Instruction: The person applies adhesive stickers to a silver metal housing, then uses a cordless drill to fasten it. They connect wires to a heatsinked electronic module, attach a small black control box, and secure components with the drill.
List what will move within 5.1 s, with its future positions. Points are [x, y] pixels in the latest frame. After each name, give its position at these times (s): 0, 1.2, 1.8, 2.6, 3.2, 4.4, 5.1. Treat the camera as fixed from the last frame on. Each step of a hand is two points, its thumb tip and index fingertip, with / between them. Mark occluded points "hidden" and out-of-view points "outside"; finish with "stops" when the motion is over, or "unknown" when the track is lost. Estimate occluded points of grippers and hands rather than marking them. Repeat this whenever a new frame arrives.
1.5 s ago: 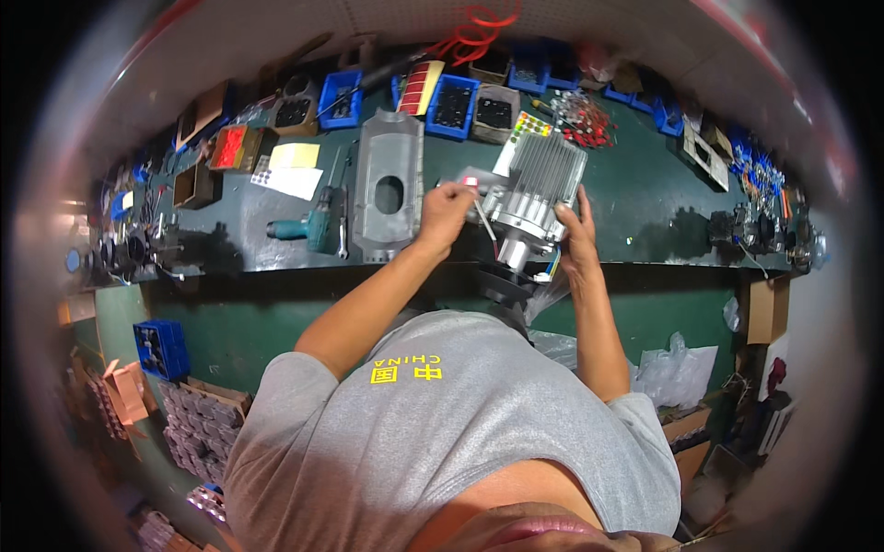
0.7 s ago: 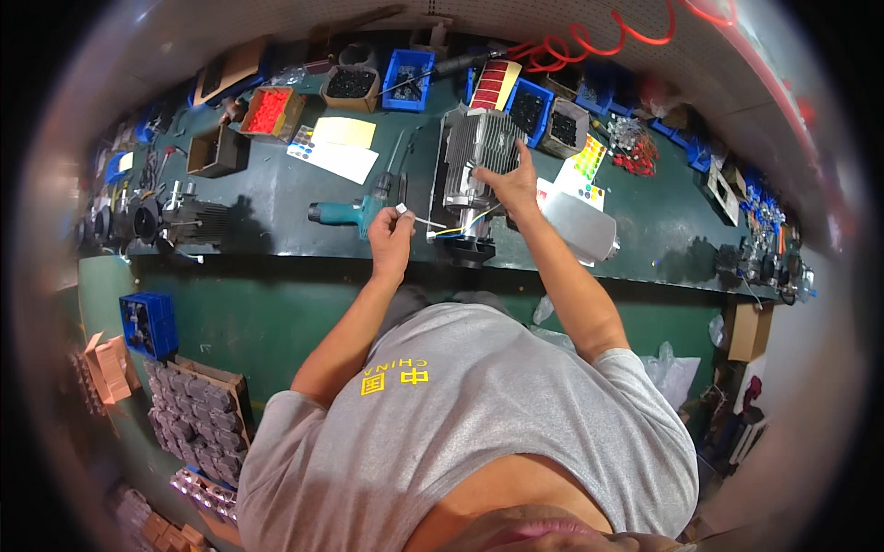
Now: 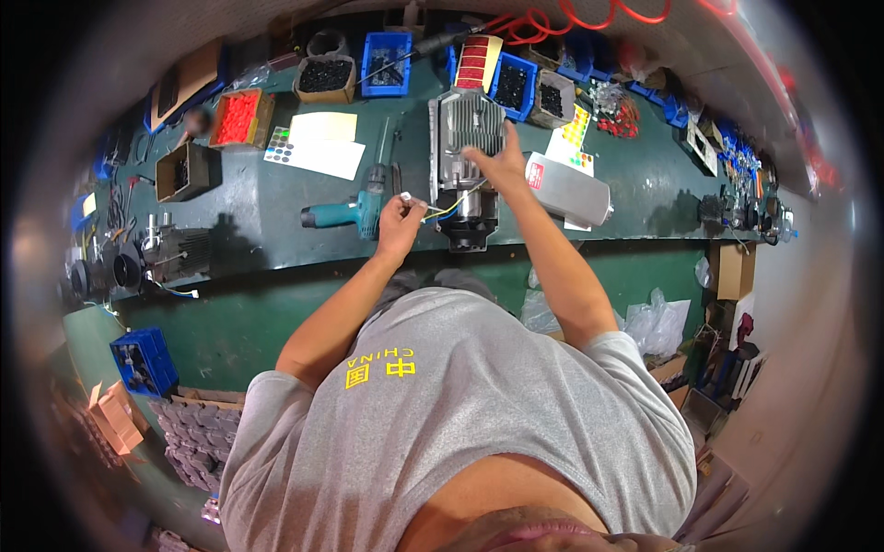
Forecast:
left hand: [424, 204]/[420, 209] [429, 213]/[430, 222] [437, 195]/[435, 191] [401, 225]/[399, 221] [362, 239]/[359, 235] [355, 225]/[357, 222] [370, 244]/[371, 242]
right hand: [471, 153]/[510, 129] [494, 212]/[494, 209] [504, 207]/[500, 203] [513, 197]/[509, 194] [506, 177]/[501, 178] [548, 60]/[549, 58] [545, 50]/[550, 51]

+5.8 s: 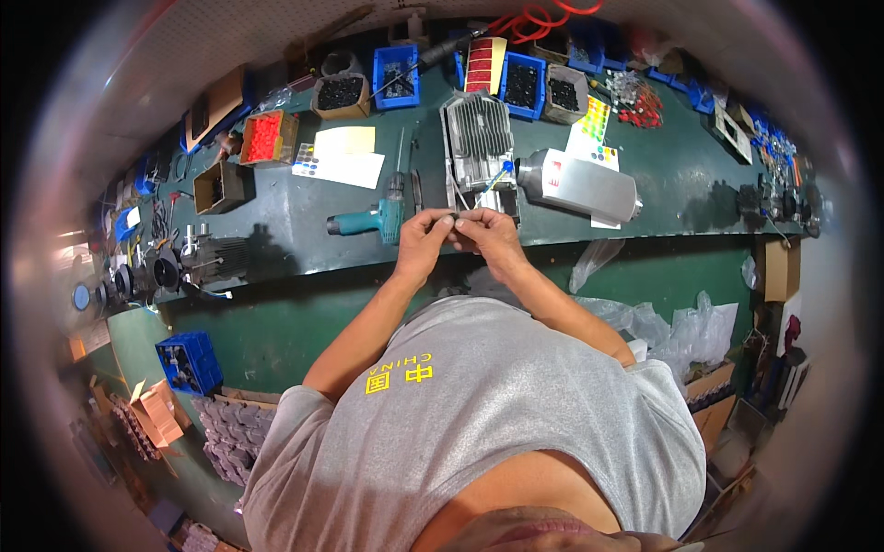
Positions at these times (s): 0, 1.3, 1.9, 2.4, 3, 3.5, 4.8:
left hand: [447, 216]/[454, 215] [442, 210]/[438, 222] [441, 210]/[436, 221] [439, 210]/[434, 219] [439, 211]/[433, 220] [442, 209]/[440, 217] [434, 214]/[432, 218]
right hand: [461, 221]/[457, 221] [496, 210]/[487, 206] [495, 211]/[486, 206] [496, 212]/[486, 207] [495, 211]/[486, 207] [496, 211]/[488, 208] [570, 170]/[560, 165]

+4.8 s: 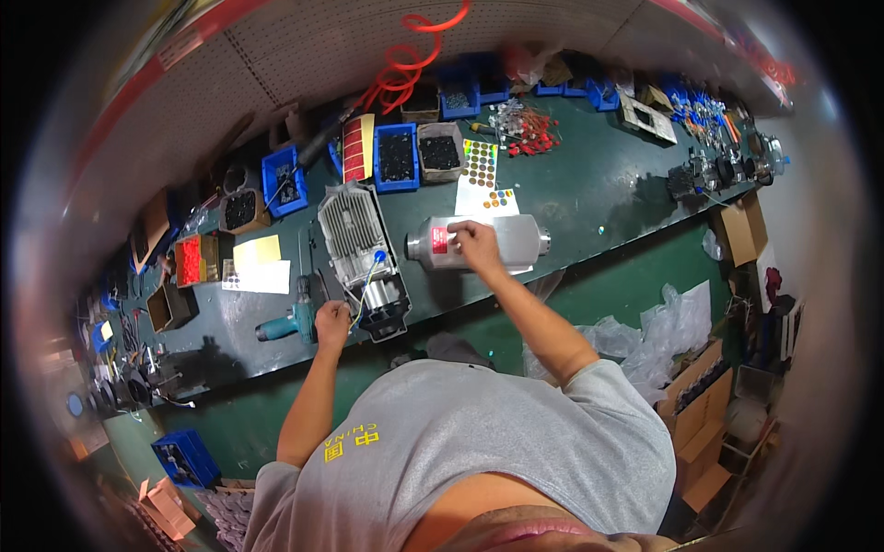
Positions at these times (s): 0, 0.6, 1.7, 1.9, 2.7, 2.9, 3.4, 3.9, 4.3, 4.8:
small wired sensor with red tip and white connector: hidden hidden [236, 400] [233, 421] [195, 437] [198, 434] [263, 465] [262, 472] [264, 465] [245, 455]
left hand: [346, 305]/[346, 308] [359, 294]/[358, 295] [231, 393]/[238, 384] [225, 423]/[230, 419] [193, 436]/[196, 429] [198, 433]/[202, 430] [264, 465]/[268, 469] [265, 467]/[271, 471] [267, 461]/[273, 465] [248, 450]/[254, 455]
right hand: [458, 232]/[448, 230] [522, 145]/[524, 138] [263, 423]/[263, 423] [252, 447]/[253, 449] [225, 437]/[227, 443] [217, 426]/[215, 429] [176, 329]/[175, 333] [200, 226]/[194, 222] [199, 222]/[198, 220] [155, 237]/[152, 235]

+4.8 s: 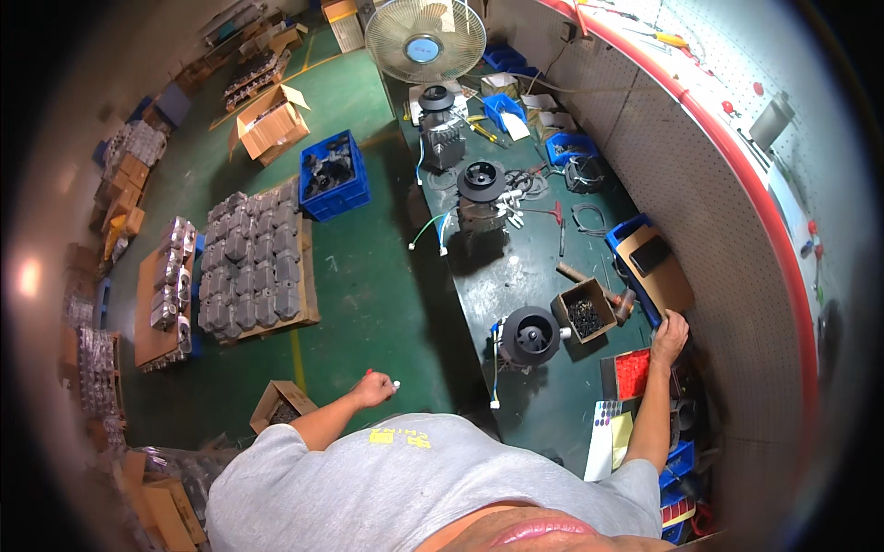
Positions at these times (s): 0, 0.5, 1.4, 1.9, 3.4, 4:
small wired sensor with red tip and white connector: [385, 381] [451, 428] outside outside [633, 531] outside
left hand: [394, 390]/[388, 395] [449, 434]/[447, 436] outside outside outside outside/[642, 547]
right hand: [666, 318]/[668, 311] [504, 444]/[504, 437] outside outside [634, 540]/[635, 537] outside

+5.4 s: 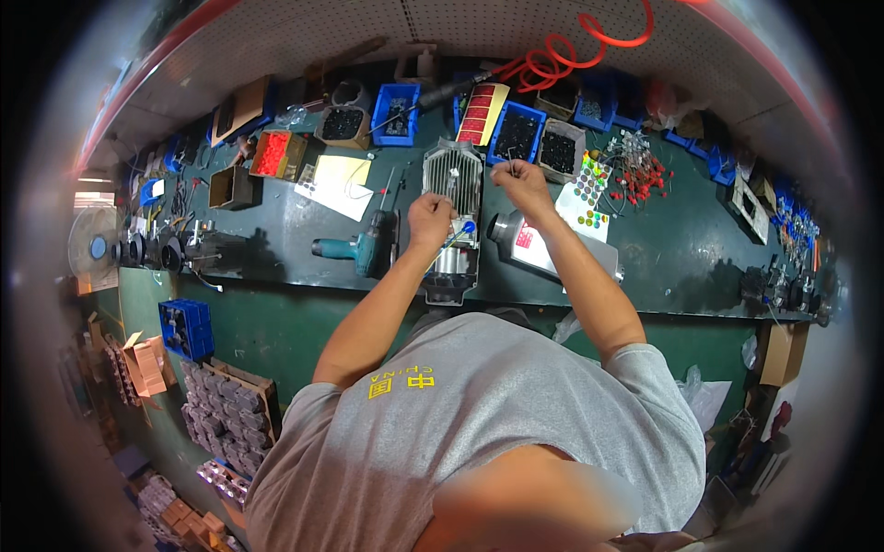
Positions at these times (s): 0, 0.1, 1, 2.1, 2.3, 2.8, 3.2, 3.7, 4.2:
left hand: [450, 200]/[451, 205] [449, 202]/[450, 207] [451, 208]/[447, 193] [455, 210]/[451, 191] stops
right hand: [492, 171]/[492, 170] [487, 171]/[489, 166] [457, 173]/[470, 153] [493, 177]/[480, 161] [494, 166]/[488, 147] [503, 152]/[501, 141] [511, 143]/[502, 138] [473, 136]/[471, 139] [457, 142]/[453, 141]

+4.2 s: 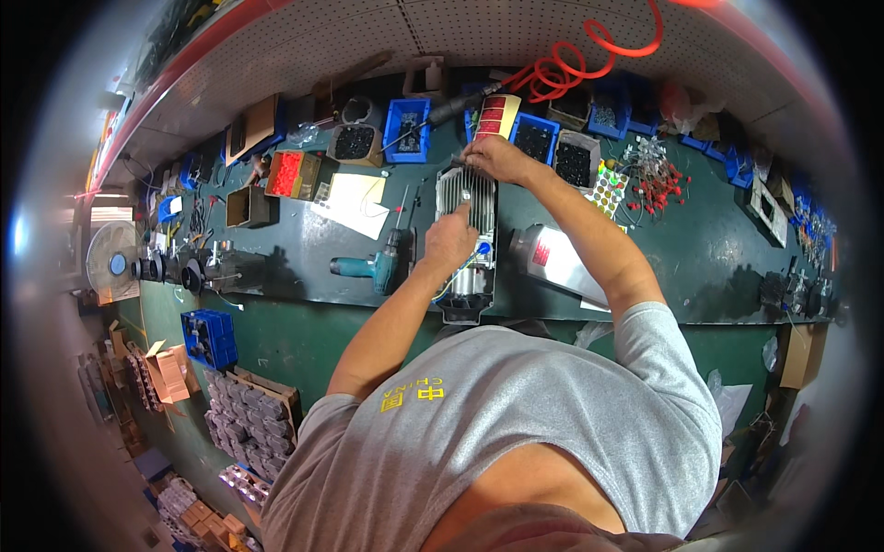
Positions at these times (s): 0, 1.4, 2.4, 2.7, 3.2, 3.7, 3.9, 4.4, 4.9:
left hand: [468, 230]/[465, 203] [472, 236]/[463, 234] stops
right hand: [469, 159]/[466, 158] [474, 197]/[463, 187] [478, 268]/[485, 254] [472, 263]/[480, 251] [469, 247]/[478, 248] [476, 244]/[481, 245] [476, 245]/[480, 246] [486, 220]/[489, 222] [479, 215]/[484, 214]

